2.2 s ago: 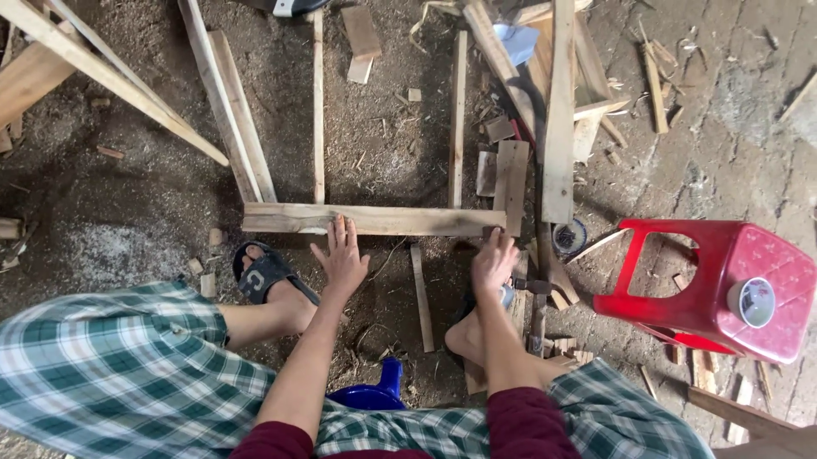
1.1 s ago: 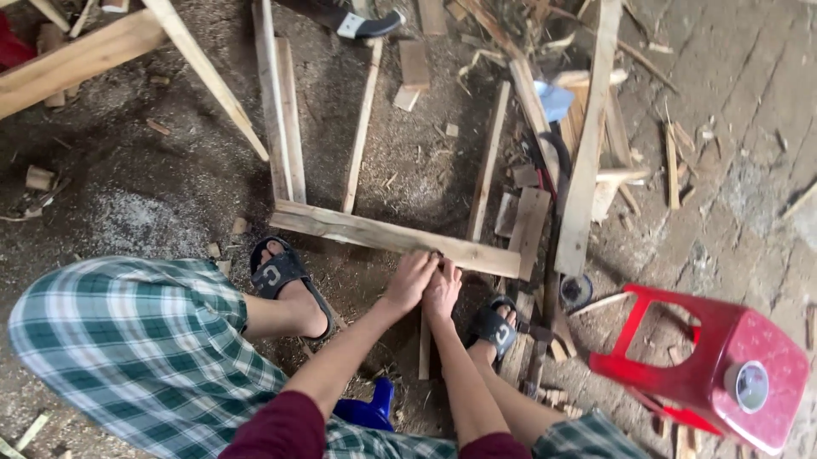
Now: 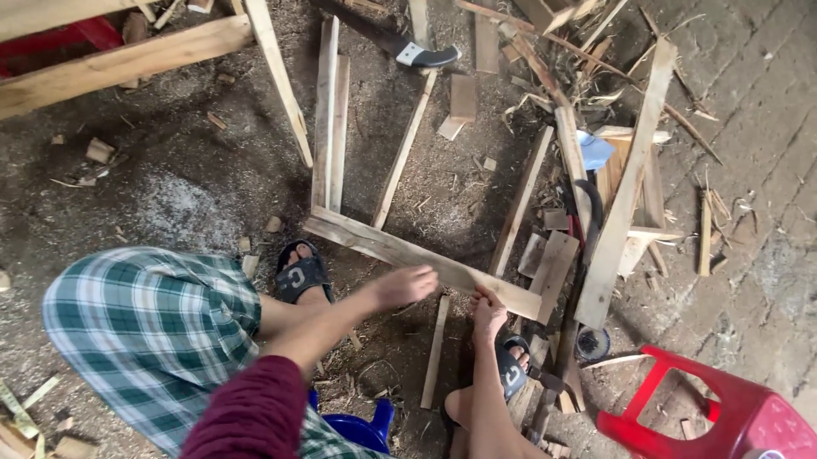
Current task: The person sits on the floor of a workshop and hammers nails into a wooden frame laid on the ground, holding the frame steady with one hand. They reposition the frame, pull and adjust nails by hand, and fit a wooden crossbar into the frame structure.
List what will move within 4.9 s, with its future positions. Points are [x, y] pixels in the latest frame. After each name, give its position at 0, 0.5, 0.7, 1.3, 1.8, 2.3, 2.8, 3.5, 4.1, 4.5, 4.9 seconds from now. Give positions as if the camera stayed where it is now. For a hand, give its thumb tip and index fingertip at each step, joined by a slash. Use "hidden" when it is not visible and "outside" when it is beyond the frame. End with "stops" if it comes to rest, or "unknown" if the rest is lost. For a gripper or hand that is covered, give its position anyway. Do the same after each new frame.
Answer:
piece of sandpaper: [429, 279] [383, 266] [386, 260] [405, 273] [346, 241] [385, 240] [317, 220] hidden hidden hidden hidden
black-handled hand saw: [387, 41] [387, 41] [387, 41] [387, 41] [387, 41] [387, 41] [387, 41] [387, 41] [387, 41] [370, 50] [371, 42]
left hand: [426, 282]/[423, 284] [379, 266]/[377, 266] [385, 268]/[384, 268] [396, 273]/[397, 276] [339, 239]/[339, 245] [384, 241]/[384, 241] [316, 218]/[314, 227] [347, 199]/[347, 199] [409, 113]/[401, 112] [429, 101]/[416, 83] [417, 84]/[411, 80]
right hand: [484, 300]/[478, 286] [484, 301]/[479, 286] [483, 299]/[478, 285] [486, 301]/[480, 286] [483, 299]/[479, 284] [490, 300]/[482, 287] [491, 295]/[484, 283] [464, 265]/[458, 252] [441, 246]/[436, 232] [448, 238]/[444, 228] [451, 249]/[448, 241]

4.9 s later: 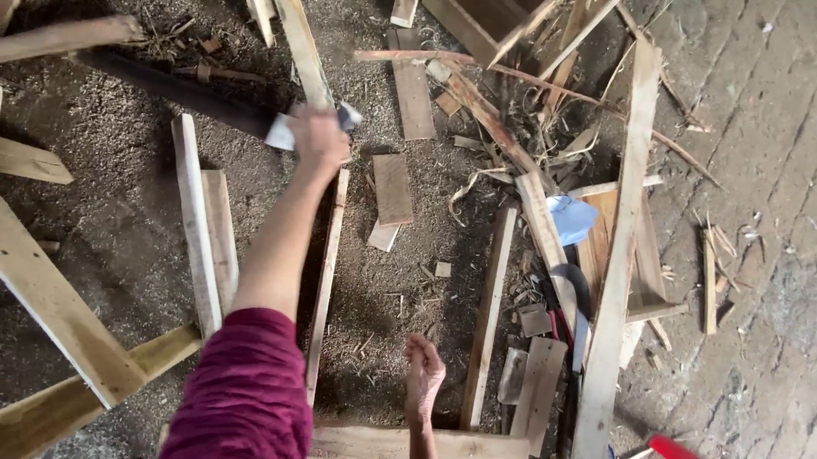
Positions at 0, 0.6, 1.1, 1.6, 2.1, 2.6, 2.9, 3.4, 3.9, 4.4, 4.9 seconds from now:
piece of sandpaper: hidden hidden [299, 249] [374, 257] [390, 244] hidden hidden hidden [230, 359] [260, 452] [239, 384]
black-handled hand saw: [232, 112] [160, 98] stops
pale plank with dark-stained edge: [299, 38] [305, 50] [352, 259] [352, 259] [407, 182] hidden outside [362, 443] [368, 421] outside [236, 288]
left hand: [330, 129]/[321, 125] [339, 125]/[327, 126] [329, 212]/[319, 221] [377, 230]/[375, 236] [383, 213]/[374, 217] [329, 438]/[327, 420] [242, 382]/[248, 359] [236, 311]/[226, 295] [222, 320]/[225, 306] [293, 414]/[288, 375] [251, 339]/[242, 323]
right hand: [416, 347]/[410, 337] [425, 352]/[420, 341] [429, 352]/[424, 340] [442, 374]/[440, 355] [448, 364]/[447, 347] [418, 327]/[374, 322] [438, 330]/[423, 322] [406, 322]/[390, 320] [426, 328]/[413, 321] [472, 325]/[456, 329] [454, 340]/[446, 328]

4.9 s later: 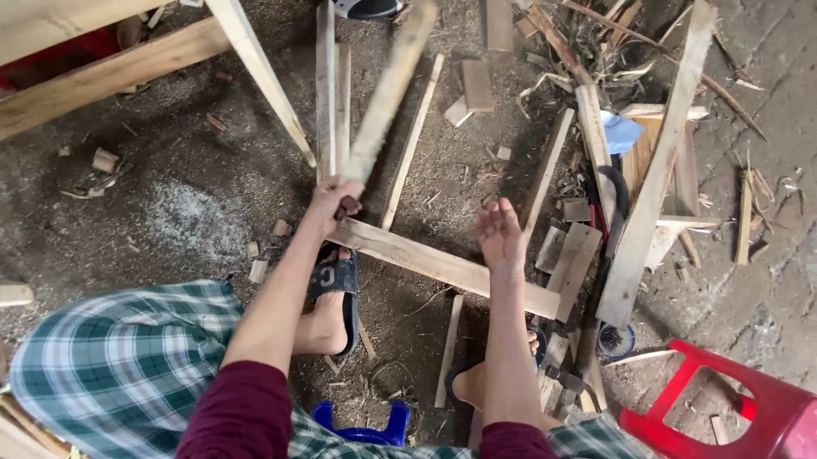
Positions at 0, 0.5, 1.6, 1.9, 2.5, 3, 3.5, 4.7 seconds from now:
piece of sandpaper: [347, 207] [367, 218] [545, 280] [496, 271] [490, 273] [506, 266] stops
long pale wooden board: [660, 163] [660, 163] [660, 163] [660, 163] [660, 163] [664, 191] [693, 196] [702, 166]
short pale wooden plank: [596, 153] [596, 153] [596, 153] [596, 153] [596, 153] [596, 153] [596, 153] [621, 186]
left hand: [357, 183]/[348, 176] [366, 195]/[359, 185] [418, 276]/[417, 237] [418, 276]/[418, 237] [425, 276]/[415, 238] [414, 281]/[414, 240] stops
right hand: [511, 205]/[506, 198] [470, 229]/[471, 221] [527, 280]/[529, 270] [484, 268]/[479, 258] [476, 275]/[474, 263] [625, 309]/[633, 323] [663, 308]/[670, 315] [608, 281]/[628, 270]

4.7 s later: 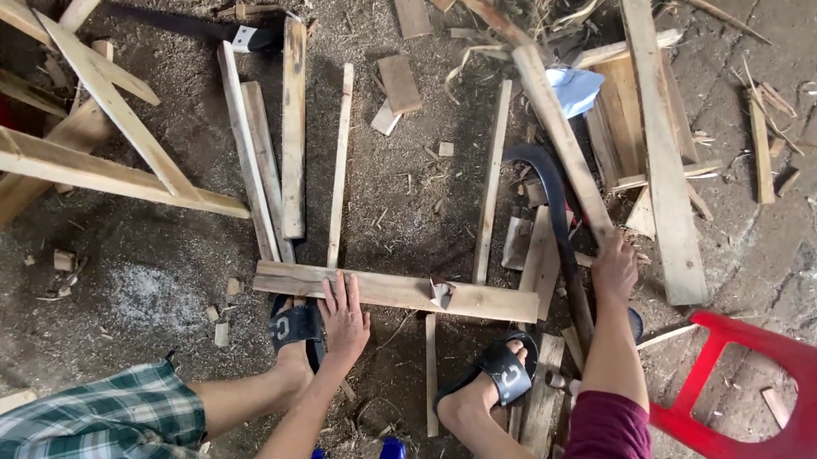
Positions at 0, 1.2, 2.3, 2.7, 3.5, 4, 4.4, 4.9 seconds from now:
wooden crossbar plank: [396, 292] [396, 292] [396, 292] [396, 292] [408, 271] [410, 270] [405, 271] [409, 280]
short pale wooden plank: [567, 150] [391, 242] [247, 219] [219, 181] [242, 171] [252, 159] [255, 171] [255, 171]
left hand: [365, 314]/[352, 277] [286, 266]/[286, 260] [364, 229]/[321, 206] [244, 225]/[239, 209] [268, 249]/[268, 249] [265, 238]/[268, 246] [271, 257]/[269, 259] [314, 253]/[286, 242]
right hand: [595, 252]/[615, 233] [532, 228]/[541, 219] [402, 250]/[408, 238] [419, 253]/[415, 243] [438, 290]/[444, 259] [437, 299]/[442, 260] [452, 299]/[450, 265] [454, 290]/[471, 258]

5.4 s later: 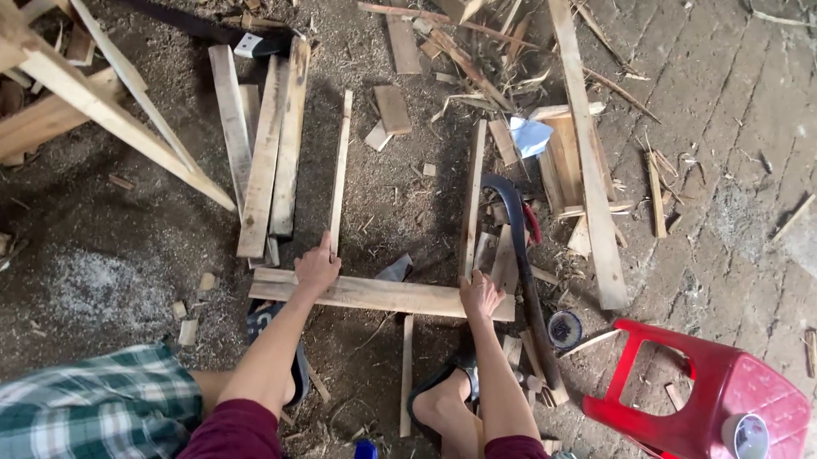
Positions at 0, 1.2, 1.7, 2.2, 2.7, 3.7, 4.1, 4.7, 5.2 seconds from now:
wooden crossbar plank: [382, 295] [421, 273] [430, 279] [441, 286] [408, 283] [380, 282] [381, 291] stops
left hand: [336, 258]/[327, 232] outside outside outside outside [339, 260]/[317, 244] [333, 265]/[325, 235] [338, 266]/[323, 236] [252, 263]/[239, 259]
right hand: [462, 277]/[471, 274] [542, 291]/[542, 282] unknown

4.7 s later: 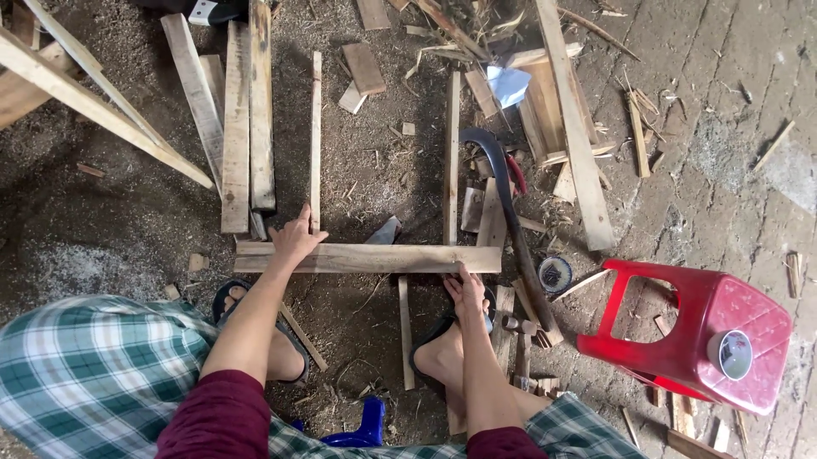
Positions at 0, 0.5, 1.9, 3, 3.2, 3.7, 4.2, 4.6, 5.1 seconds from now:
piece of sandpaper: [384, 233] [384, 233] [384, 233] [384, 233] [384, 233] [384, 233] [389, 214] [402, 223] [383, 246]
left hand: [324, 234]/[307, 206] [236, 237]/[223, 234] [229, 184]/[249, 209] [262, 229]/[229, 215] [309, 233]/[300, 213] [337, 265]/[328, 245] [340, 268]/[332, 254] [338, 267]/[328, 250] [341, 275]/[332, 245]
right hand: [463, 264]/[466, 266] [467, 261]/[469, 260] [470, 263]/[471, 262] [467, 270]/[468, 264] [463, 246]/[463, 246] [394, 218]/[394, 216] [388, 221]/[395, 216] [394, 220]/[406, 218] [391, 260]/[379, 240]

